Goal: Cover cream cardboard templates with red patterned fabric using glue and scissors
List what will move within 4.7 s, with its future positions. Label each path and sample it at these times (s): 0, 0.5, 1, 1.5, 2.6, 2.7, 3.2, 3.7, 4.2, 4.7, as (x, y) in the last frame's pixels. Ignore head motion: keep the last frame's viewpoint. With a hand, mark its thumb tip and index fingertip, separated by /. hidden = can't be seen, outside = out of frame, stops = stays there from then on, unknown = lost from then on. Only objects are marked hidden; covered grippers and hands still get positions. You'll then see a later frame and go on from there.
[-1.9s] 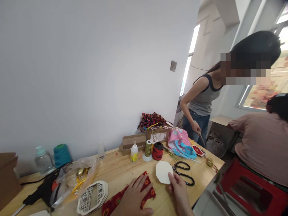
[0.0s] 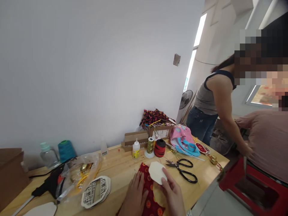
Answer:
cream cardboard template: (158, 173) (144, 179) (144, 181) (144, 180) (142, 181) (140, 183) (136, 185) (135, 185) (134, 180) (134, 178)
red patterned fabric piece: (149, 195) (146, 198) (146, 198) (146, 198) (144, 202) (143, 203) (141, 204) (138, 208) (136, 203) (138, 197)
left hand: (142, 189)/(143, 175) (136, 205)/(137, 189) (140, 206)/(145, 191) (141, 207)/(145, 191) (139, 181)/(129, 163) (138, 176)/(130, 164) (133, 172)/(136, 171) (130, 172)/(132, 170) (128, 169)/(135, 166) (130, 172)/(134, 164)
right hand: (163, 176)/(162, 168) (148, 186)/(148, 175) (147, 199)/(150, 175) (147, 196)/(149, 173) (144, 178)/(150, 171) (142, 180)/(148, 171) (141, 177)/(145, 162) (133, 209)/(137, 170) (132, 201)/(135, 166) (143, 173)/(139, 173)

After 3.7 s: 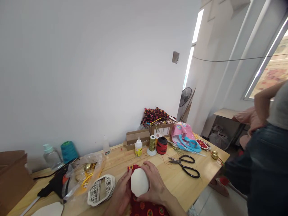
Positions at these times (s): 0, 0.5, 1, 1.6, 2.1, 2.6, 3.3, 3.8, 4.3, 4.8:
cream cardboard template: (140, 182) (138, 177) (139, 176) (141, 179) (141, 181) (139, 181) (142, 178) (139, 174) (138, 182) (140, 183)
red patterned fabric piece: (144, 204) (142, 199) (144, 194) (145, 198) (146, 201) (145, 201) (146, 200) (145, 196) (139, 201) (143, 201)
left hand: (134, 170)/(135, 168) (132, 167)/(138, 164) (135, 170)/(138, 162) (138, 173)/(140, 165) (134, 168)/(139, 171) (133, 167)/(137, 170) (137, 171)/(138, 164) (134, 169)/(135, 164) (137, 172)/(139, 168) (138, 173)/(137, 165)
right hand: (138, 205)/(140, 168) (138, 197)/(139, 164) (147, 170)/(143, 170) (146, 173)/(143, 169) (146, 174)/(144, 171) (146, 175)/(143, 170) (147, 173)/(146, 168) (144, 179)/(146, 164) (142, 187)/(143, 177) (150, 175)/(152, 168)

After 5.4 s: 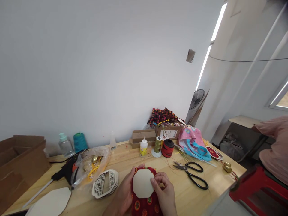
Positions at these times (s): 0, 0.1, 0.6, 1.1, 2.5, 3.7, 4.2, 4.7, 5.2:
red patterned fabric piece: (146, 203) (146, 203) (146, 203) (149, 206) (144, 210) (143, 205) (142, 205) (147, 198) (146, 200)
left hand: (137, 167)/(143, 165) (137, 167)/(144, 165) (143, 174)/(141, 162) (141, 172)/(146, 169) (136, 167)/(144, 165) (135, 165)/(143, 164) (135, 167)/(143, 164) (138, 171)/(137, 161) (141, 174)/(142, 165)
right hand: (152, 178)/(153, 183) (153, 177)/(154, 184) (155, 172)/(153, 172) (149, 171)/(152, 172) (143, 204)/(141, 168) (138, 200)/(139, 167) (138, 201)/(138, 166) (149, 172)/(145, 171) (146, 172)/(153, 180)

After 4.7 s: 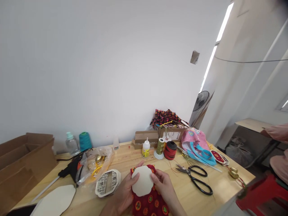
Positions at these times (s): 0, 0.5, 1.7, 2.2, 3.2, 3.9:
left hand: (140, 172)/(140, 162) (143, 175)/(145, 166) (144, 175)/(138, 160) (144, 171)/(138, 159) (145, 175)/(148, 172) (142, 170)/(143, 166)
right hand: (152, 174)/(147, 172) (148, 173)/(155, 182) (150, 174)/(147, 174) (149, 174)/(146, 174) (149, 174)/(146, 174) (207, 187)/(198, 177)

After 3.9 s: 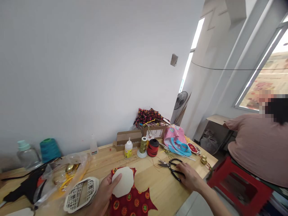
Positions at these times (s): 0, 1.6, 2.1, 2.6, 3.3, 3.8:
cream cardboard template: (122, 182) (121, 181) (120, 180) (120, 179) (124, 179) (120, 195)
black scissors: (172, 167) hidden hidden (149, 191) (150, 184) (150, 184)
left hand: (123, 173)/(125, 169) (121, 172)/(122, 168) (119, 172)/(122, 167) (119, 171)/(120, 164) (123, 172)/(125, 168) (118, 185)/(117, 183)

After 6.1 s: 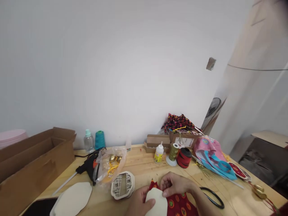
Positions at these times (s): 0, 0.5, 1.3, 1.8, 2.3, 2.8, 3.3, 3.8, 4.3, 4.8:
cream cardboard template: (156, 204) (154, 202) (155, 206) (156, 197) (157, 197) (157, 198) (156, 202) stops
red patterned fabric piece: (176, 204) (167, 204) (170, 209) (174, 209) (178, 213) (177, 211) stops
left hand: (157, 200)/(158, 190) (155, 198)/(153, 187) (157, 189)/(160, 190) (153, 187)/(153, 187) (156, 186)/(153, 180) (155, 185)/(154, 185) (159, 189)/(154, 182) (152, 181)/(155, 182) (154, 183)/(159, 185) (160, 196)/(159, 187)
right hand: (162, 197)/(161, 194) (158, 194)/(158, 195) (159, 195)/(158, 195) (160, 189)/(160, 187) (160, 190)/(161, 186) (159, 188)/(159, 184) (159, 192)/(158, 186) (160, 189)/(159, 184) (161, 190)/(160, 184) (158, 191)/(158, 186)

